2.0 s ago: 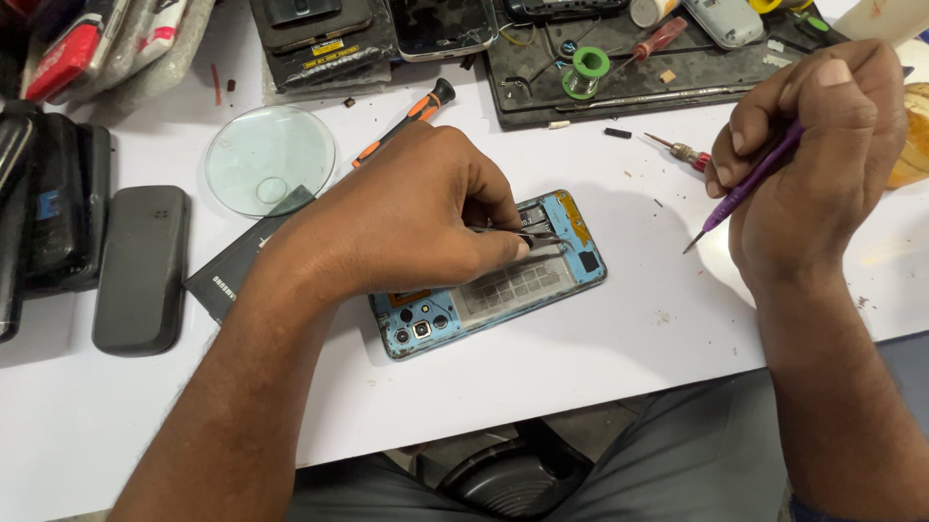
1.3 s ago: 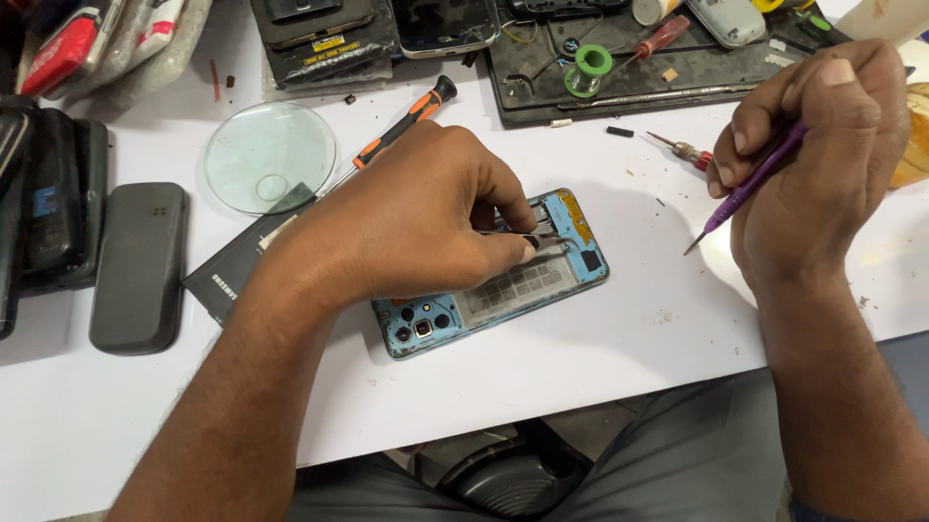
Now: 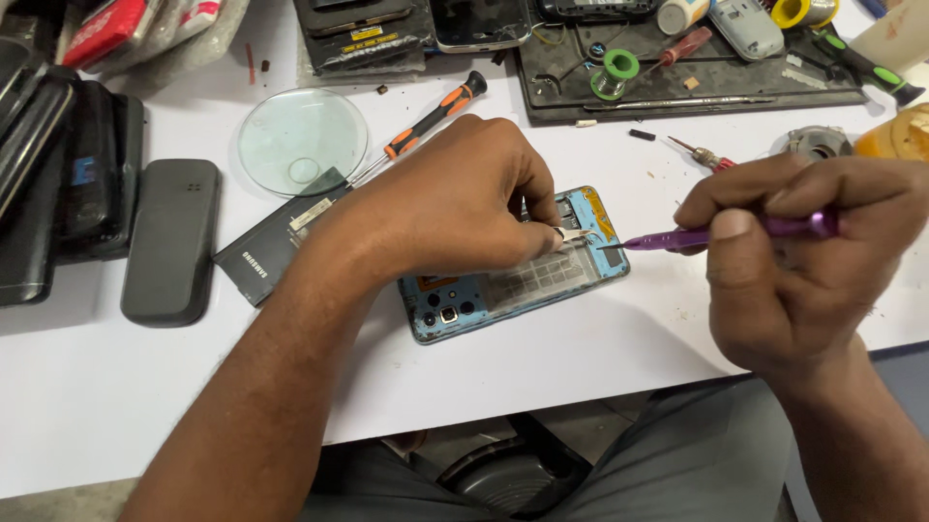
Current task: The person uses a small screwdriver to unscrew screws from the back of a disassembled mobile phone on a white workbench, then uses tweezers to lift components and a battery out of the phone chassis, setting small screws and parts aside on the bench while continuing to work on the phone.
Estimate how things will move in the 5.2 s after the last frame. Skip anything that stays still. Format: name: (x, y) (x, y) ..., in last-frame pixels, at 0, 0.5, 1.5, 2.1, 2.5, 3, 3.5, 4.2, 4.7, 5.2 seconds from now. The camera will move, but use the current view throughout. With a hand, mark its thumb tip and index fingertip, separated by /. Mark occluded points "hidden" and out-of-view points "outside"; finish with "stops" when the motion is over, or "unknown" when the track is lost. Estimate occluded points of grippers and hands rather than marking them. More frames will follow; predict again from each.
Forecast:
purple precision screwdriver: (718, 235) (694, 238) (674, 219) (661, 221) (654, 223) (651, 223) (639, 229) (642, 243) (650, 243) (682, 238)
curved metal tweezers: (570, 233) (563, 238) (549, 236) (555, 231) (557, 233) (555, 239) (557, 241) (567, 254) (569, 254) (561, 220)
left hand: (542, 245)/(540, 232) (531, 246)/(530, 239) (515, 250)/(512, 242) (531, 246)/(518, 238) (525, 247)/(525, 233) (526, 259)/(523, 244) (532, 264)/(520, 256) (547, 270)/(531, 264) (551, 268)/(526, 278) (546, 222)/(527, 240)
right hand: (740, 206)/(797, 202) (709, 212)/(767, 206) (707, 213)/(740, 204) (684, 246)/(694, 202) (685, 241)/(680, 214) (676, 240)/(677, 215) (681, 240)/(667, 217) (682, 252)/(679, 228) (686, 253)/(691, 239) (711, 250)/(708, 230)

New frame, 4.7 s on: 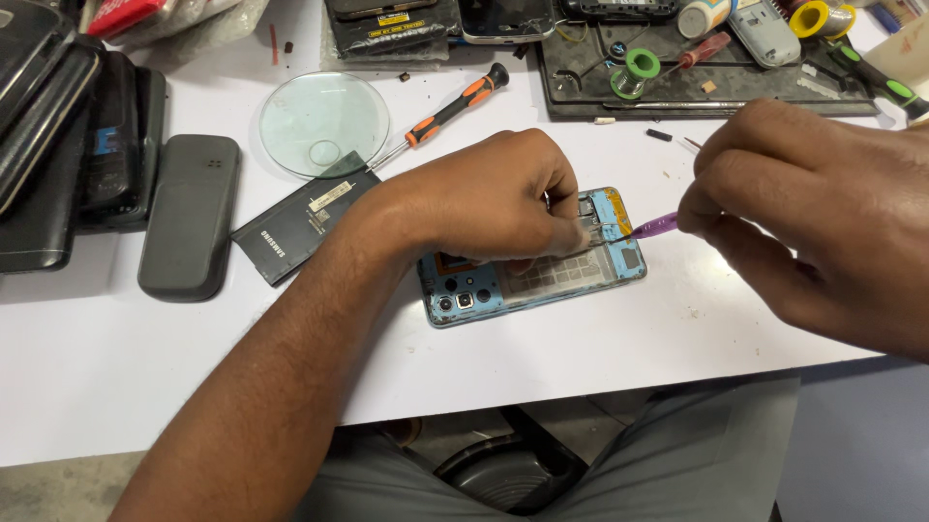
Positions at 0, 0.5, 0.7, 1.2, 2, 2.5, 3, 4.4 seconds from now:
blue disassembled smartphone: (533, 261) (533, 261) (533, 261) (533, 261) (556, 208) (540, 168) (633, 111) (664, 75)
purple precision screwdriver: (668, 223) (697, 220) (763, 174) (703, 171) (733, 182) (752, 189) (752, 189) hidden
curved metal tweezers: (589, 232) (581, 200) (586, 115) (574, 84) outside (504, 35) (478, 75) (585, 88)
left hand: (571, 245)/(546, 254) (567, 201)/(547, 219) (586, 124)/(561, 152) (551, 114)/(544, 107) (596, 3)/(537, 86) (547, 65)/(514, 125) (533, 99)/(502, 102) (638, 114)/(618, 103)
right hand: (701, 235)/(706, 221) (724, 233)/(723, 214) (747, 193)/(765, 182) (681, 243)/(689, 169) (649, 206)/(654, 171) (614, 161)/(606, 144) (631, 138)/(634, 117) (680, 130)/(677, 86)

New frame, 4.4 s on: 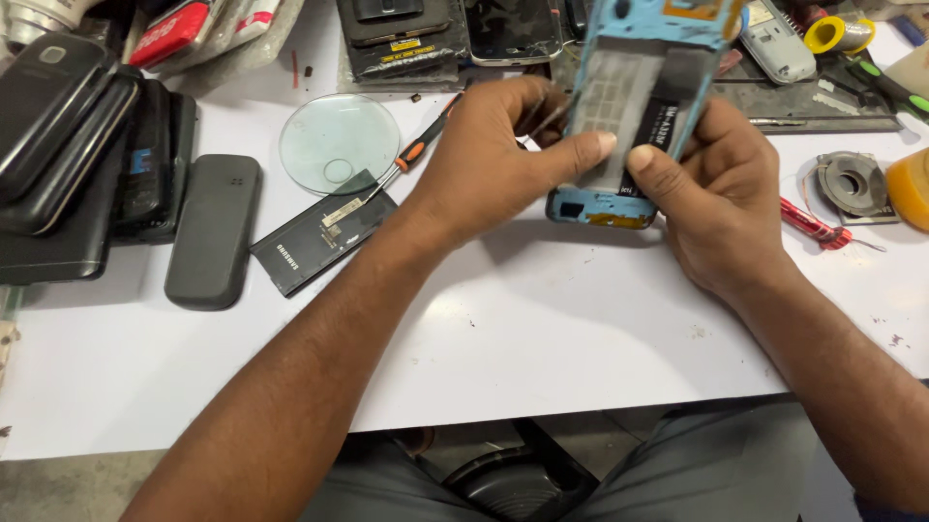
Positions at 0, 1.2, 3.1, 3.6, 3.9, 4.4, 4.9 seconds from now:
blue disassembled smartphone: (639, 101) (613, 98) hidden hidden (491, 383) stops
curved metal tweezers: (549, 119) (566, 112) hidden hidden hidden hidden (351, 240)
left hand: (600, 146)/(585, 133) (599, 116)/(591, 119) unknown
right hand: (645, 162)/(644, 117) (646, 153)/(684, 76) unknown

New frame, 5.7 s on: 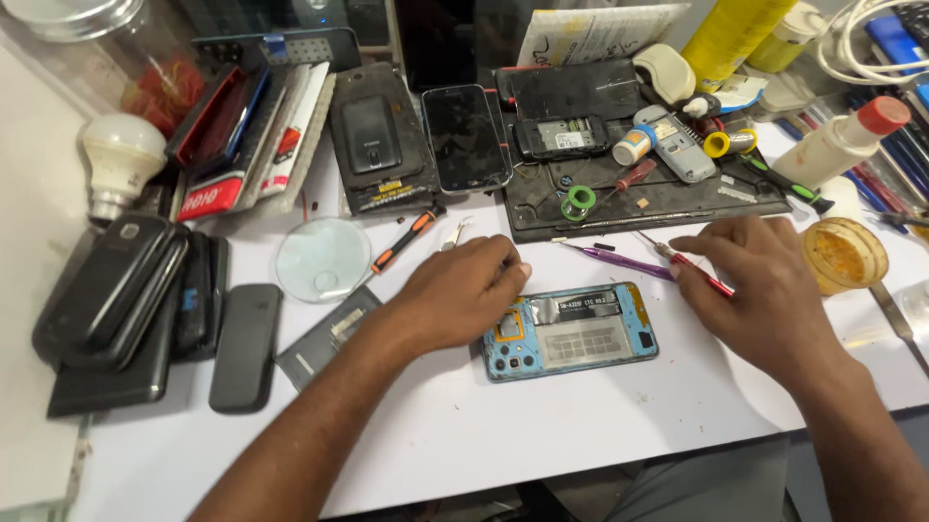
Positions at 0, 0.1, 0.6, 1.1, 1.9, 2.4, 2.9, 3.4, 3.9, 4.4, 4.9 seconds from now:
blue disassembled smartphone: (570, 332) (570, 332) (570, 332) (582, 335) (586, 337) (584, 338) (585, 340) (563, 344) (562, 363) (542, 361) (546, 352)
purple precision screwdriver: (627, 262) (620, 266) (668, 232) (609, 316) (584, 327) (580, 328) (546, 347) (543, 340) hidden hidden hidden
left hand: (526, 269)/(509, 276) (500, 274)/(492, 279) (394, 311)/(428, 264) (407, 327)/(427, 274) (416, 321)/(430, 271) (413, 327)/(428, 277) (422, 334)/(434, 282) (447, 355)/(475, 287) (514, 370)/(519, 357) (481, 389)/(515, 273) (509, 392)/(516, 254)
right hand: (684, 274)/(683, 252) (650, 283)/(649, 255) (668, 240)/(682, 225) (583, 299)/(590, 271) (538, 302)/(554, 270) (545, 293)/(561, 282) (530, 349)/(571, 319) (508, 355)/(539, 309) (515, 369)/(572, 335) (532, 394)/(484, 336) (542, 379)/(568, 335)

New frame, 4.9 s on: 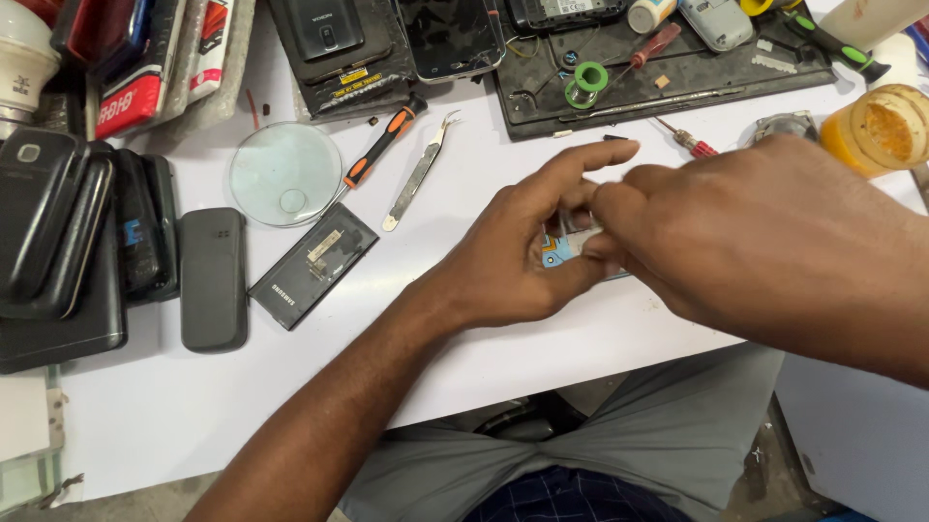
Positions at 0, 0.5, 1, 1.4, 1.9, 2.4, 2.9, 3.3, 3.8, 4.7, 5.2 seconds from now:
purple precision screwdriver: hidden (606, 246) hidden hidden hidden (593, 246) (590, 252) (580, 254) (580, 250) (573, 257) (578, 250)
left hand: (611, 268)/(625, 150) (601, 263)/(632, 150) (598, 271)/(619, 200) (599, 271)/(634, 168) (606, 278)/(623, 179) (603, 276)/(615, 166) (593, 270)/(619, 166) (568, 271)/(607, 203) (580, 272)/(615, 178) (583, 276)/(609, 198) (588, 276)/(600, 199)
right hand: (638, 256)/(658, 220) (616, 263)/(603, 202) (655, 261)/(614, 241) (627, 264)/(631, 219) (624, 275)/(637, 214) (606, 278)/(615, 218) (599, 280)/(612, 220) (628, 249)/(609, 226) (596, 266)/(595, 220) (610, 278)/(604, 243) (608, 281)/(589, 225)

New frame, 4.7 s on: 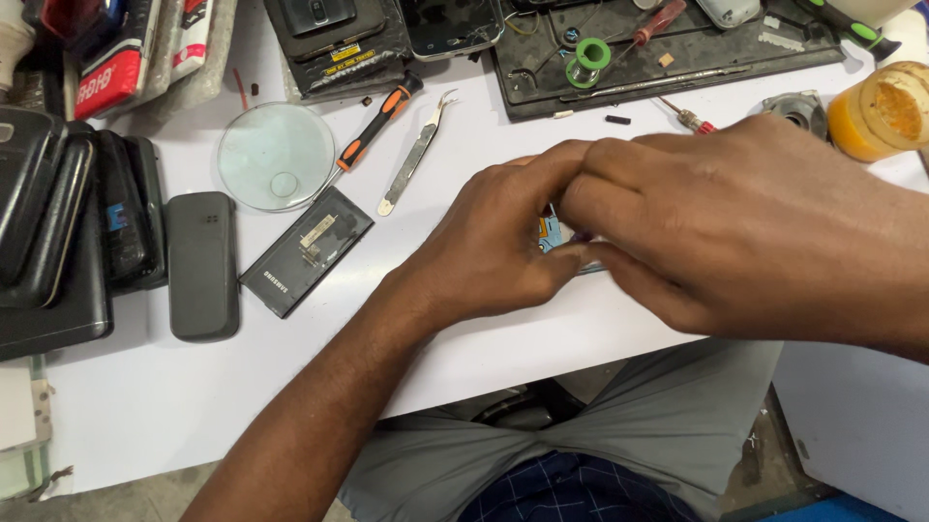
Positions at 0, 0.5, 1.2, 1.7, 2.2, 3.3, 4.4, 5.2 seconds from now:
blue disassembled smartphone: (581, 235) (591, 233) (625, 214) (625, 214) (625, 214) (610, 176) (605, 192) (572, 230)
purple precision screwdriver: (584, 233) (588, 226) (618, 159) (617, 107) (655, 86) (607, 162) (580, 196) hidden
left hand: (593, 253)/(621, 172) (597, 253)/(610, 175) (597, 224)/(610, 193) (598, 168)/(606, 134) (522, 162)/(540, 134) (534, 197)/(536, 162) (540, 216)/(533, 172) (531, 237)/(570, 183)
right hand: (621, 254)/(614, 219) (618, 257)/(600, 201) (641, 187)/(641, 62) (602, 125)/(609, 85) (666, 53)/(684, 54) (600, 159)/(623, 127) (594, 171)/(662, 165) (581, 229)/(592, 172)

